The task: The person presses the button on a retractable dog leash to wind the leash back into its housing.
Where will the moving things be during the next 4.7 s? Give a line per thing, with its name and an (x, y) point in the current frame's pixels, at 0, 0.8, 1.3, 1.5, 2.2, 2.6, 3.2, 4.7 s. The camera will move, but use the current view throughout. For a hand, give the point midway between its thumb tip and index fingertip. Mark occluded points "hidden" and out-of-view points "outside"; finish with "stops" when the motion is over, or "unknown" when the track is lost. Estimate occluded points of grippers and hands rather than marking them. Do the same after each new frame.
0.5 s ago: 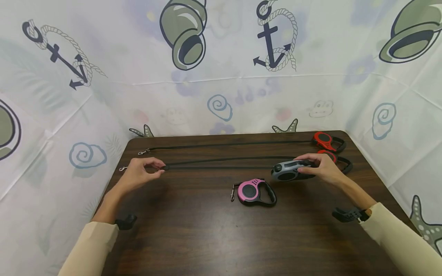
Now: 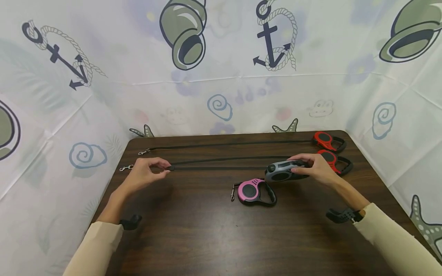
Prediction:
grey retractable dog leash: (286, 171) (276, 171) (268, 171) (264, 172) (254, 172) (247, 173) (238, 175) (215, 179)
left hand: (163, 170) (176, 171) (181, 173) (184, 173) (194, 174) (199, 174) (205, 175) (187, 175)
right hand: (284, 165) (275, 165) (267, 166) (263, 167) (251, 167) (245, 167) (235, 169) (214, 168)

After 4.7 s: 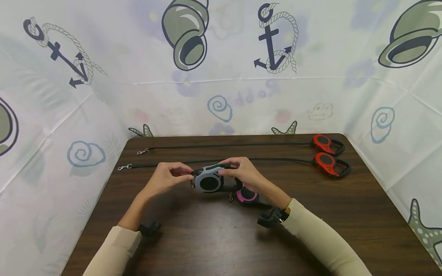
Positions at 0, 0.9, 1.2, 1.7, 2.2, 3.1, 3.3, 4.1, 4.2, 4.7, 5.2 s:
grey retractable dog leash: (215, 179) (203, 187) (204, 186) (204, 187) stops
left hand: (187, 175) (176, 181) (177, 182) (177, 185) (178, 187) (176, 187) (174, 186) (151, 171) (148, 170) (141, 171) (136, 169)
right hand: (214, 169) (202, 176) (203, 177) (204, 181) (204, 182) (209, 179) (215, 177) (252, 173) (257, 174) (282, 171) (303, 169)

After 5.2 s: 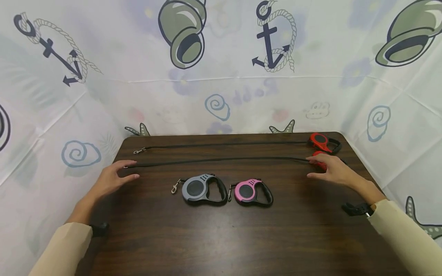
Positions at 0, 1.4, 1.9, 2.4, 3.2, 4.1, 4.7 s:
right hand: (301, 168) (320, 168) stops

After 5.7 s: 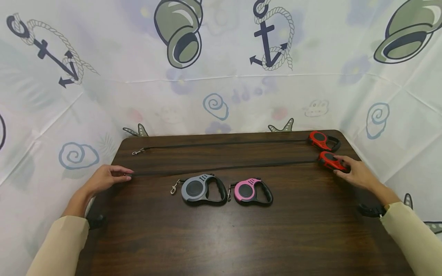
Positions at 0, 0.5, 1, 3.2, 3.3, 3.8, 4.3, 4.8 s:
left hand: (127, 176) (124, 175) (121, 173) (113, 173) (114, 172) (116, 173) stops
right hand: (328, 165) (329, 161) (331, 158) (336, 154) (334, 155) (330, 157) (327, 157) (322, 157)

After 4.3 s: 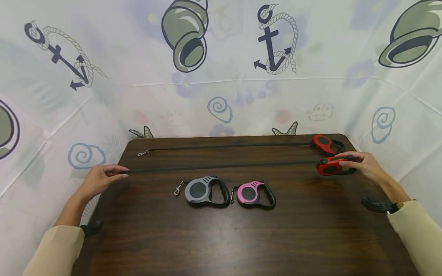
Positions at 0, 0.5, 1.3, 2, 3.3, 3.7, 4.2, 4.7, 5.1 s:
red retractable dog leash: (335, 166) (330, 167) (323, 166) (318, 166) (309, 168) (305, 169) (297, 168) (291, 167) (287, 168)
left hand: (122, 174) (124, 174) (130, 173) (133, 172) (143, 173) (146, 173) (150, 173) (154, 174) (157, 173)
right hand: (331, 161) (326, 161) (318, 159) (313, 159) (304, 162) (301, 163) (293, 163) (286, 162) (282, 162)

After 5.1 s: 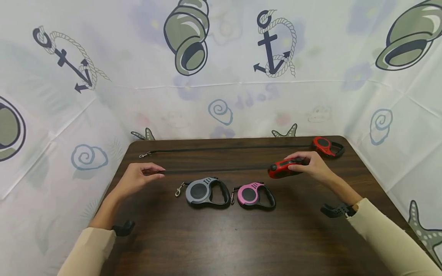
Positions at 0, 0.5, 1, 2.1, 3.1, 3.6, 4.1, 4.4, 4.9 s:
red retractable dog leash: (287, 169) (282, 170) (277, 170) (259, 171) (249, 171) stops
left hand: (158, 174) (162, 173) (170, 172) (191, 173) (213, 171) (221, 172) (223, 172) stops
right hand: (282, 163) (277, 164) (271, 165) (254, 166) (243, 166) (241, 167) (240, 167) (241, 165) (243, 163)

